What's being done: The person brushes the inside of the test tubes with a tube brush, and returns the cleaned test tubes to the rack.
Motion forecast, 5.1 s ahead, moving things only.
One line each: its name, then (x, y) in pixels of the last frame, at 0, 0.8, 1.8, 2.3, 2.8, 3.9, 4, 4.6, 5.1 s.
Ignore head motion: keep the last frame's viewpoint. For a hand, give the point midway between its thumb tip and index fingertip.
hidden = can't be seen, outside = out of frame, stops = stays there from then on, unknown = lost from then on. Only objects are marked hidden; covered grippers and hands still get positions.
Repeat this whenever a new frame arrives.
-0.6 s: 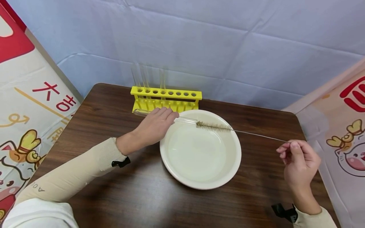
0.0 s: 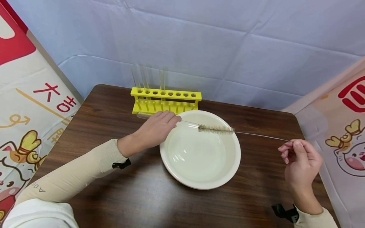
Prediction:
clear glass test tube: (168, 120) (169, 120) (173, 119) (178, 123) (182, 123) stops
wire tube brush with bristles: (245, 133) (234, 133) (214, 129) (196, 126) (192, 126) (194, 128) stops
left hand: (182, 123) (183, 121) (186, 121) (192, 124) (195, 125) (196, 128) (196, 128) (195, 126) (193, 125)
right hand: (294, 142) (280, 144) (257, 143) (244, 142) (236, 142) (238, 144) (238, 145) (241, 144) (244, 145)

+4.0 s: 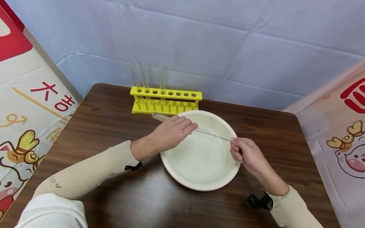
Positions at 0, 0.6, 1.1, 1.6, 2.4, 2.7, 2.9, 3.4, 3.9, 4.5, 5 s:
clear glass test tube: (184, 125) (184, 124) (182, 123) (178, 123) (175, 121) (174, 121) (174, 121) (174, 122) (172, 119) stops
wire tube brush with bristles: (194, 129) (195, 128) (197, 129) (202, 131) (210, 133) (210, 136) (211, 137) (215, 137) (216, 133) (215, 132) (220, 133)
left hand: (196, 128) (195, 127) (194, 126) (190, 124) (188, 123) (186, 124) (186, 125) (187, 125) (186, 122) stops
right hand: (239, 145) (242, 145) (245, 146) (251, 148) (255, 152) (254, 160) (256, 159) (260, 161) (258, 154) (258, 151) (265, 152)

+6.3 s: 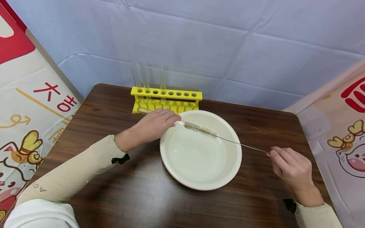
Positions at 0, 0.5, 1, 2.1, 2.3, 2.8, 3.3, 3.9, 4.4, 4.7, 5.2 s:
clear glass test tube: (169, 119) (168, 119) (167, 117) (170, 118) (170, 118) (171, 118) (172, 118) (180, 121) (186, 124) stops
wire tube brush with bristles: (228, 140) (231, 141) (232, 140) (225, 135) (223, 134) (219, 131) (213, 131) (201, 129) (198, 129) stops
left hand: (182, 122) (180, 122) (179, 121) (183, 122) (184, 122) (185, 122) (186, 121) (193, 125) (199, 128) stops
right hand: (275, 152) (278, 152) (276, 155) (270, 155) (268, 152) (264, 146) (259, 145) (246, 143) (244, 144) (242, 145) (236, 146)

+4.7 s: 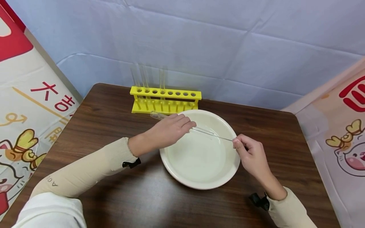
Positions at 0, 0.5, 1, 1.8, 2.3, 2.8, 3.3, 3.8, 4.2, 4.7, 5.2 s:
clear glass test tube: (182, 124) (184, 124) (182, 124) (182, 125) (182, 124) (181, 124) (177, 123) (174, 122) (172, 121) (167, 120) (167, 120)
wire tube brush with bristles: (194, 129) (193, 128) (190, 129) (192, 129) (195, 128) (201, 132) (207, 133) (211, 134) (216, 135) (223, 137) (228, 138)
left hand: (196, 128) (197, 128) (194, 129) (194, 128) (194, 128) (193, 127) (189, 126) (186, 126) (184, 125) (179, 123) (179, 124)
right hand: (238, 144) (232, 145) (229, 145) (236, 149) (242, 149) (248, 148) (255, 148) (260, 151) (265, 152) (271, 153) (276, 157)

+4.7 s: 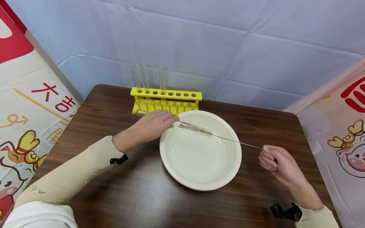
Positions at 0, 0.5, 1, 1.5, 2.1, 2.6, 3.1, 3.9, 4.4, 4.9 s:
clear glass test tube: (168, 120) (168, 121) (166, 120) (166, 121) (165, 121) (170, 123) (173, 122) (181, 127) (183, 128) (185, 129)
wire tube brush with bristles: (224, 138) (229, 139) (228, 136) (229, 137) (226, 137) (216, 136) (206, 134) (195, 132) stops
left hand: (180, 123) (180, 124) (178, 124) (178, 124) (178, 124) (183, 126) (186, 127) (193, 133) (195, 134) (197, 134)
right hand: (273, 154) (277, 157) (273, 151) (275, 151) (271, 153) (260, 151) (249, 154) (236, 155) (232, 155) (235, 152)

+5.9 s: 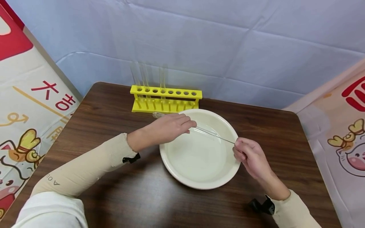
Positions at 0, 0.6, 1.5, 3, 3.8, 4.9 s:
clear glass test tube: (185, 124) (179, 123) (175, 122) (165, 122) (150, 116) (148, 81)
wire tube brush with bristles: (196, 128) (205, 133) (217, 137) (229, 141) (252, 135) (225, 158)
left hand: (196, 129) (191, 127) (187, 127) (177, 126) (164, 119) (154, 80)
right hand: (243, 148) (254, 153) (265, 156) (283, 159) (300, 158) (270, 167)

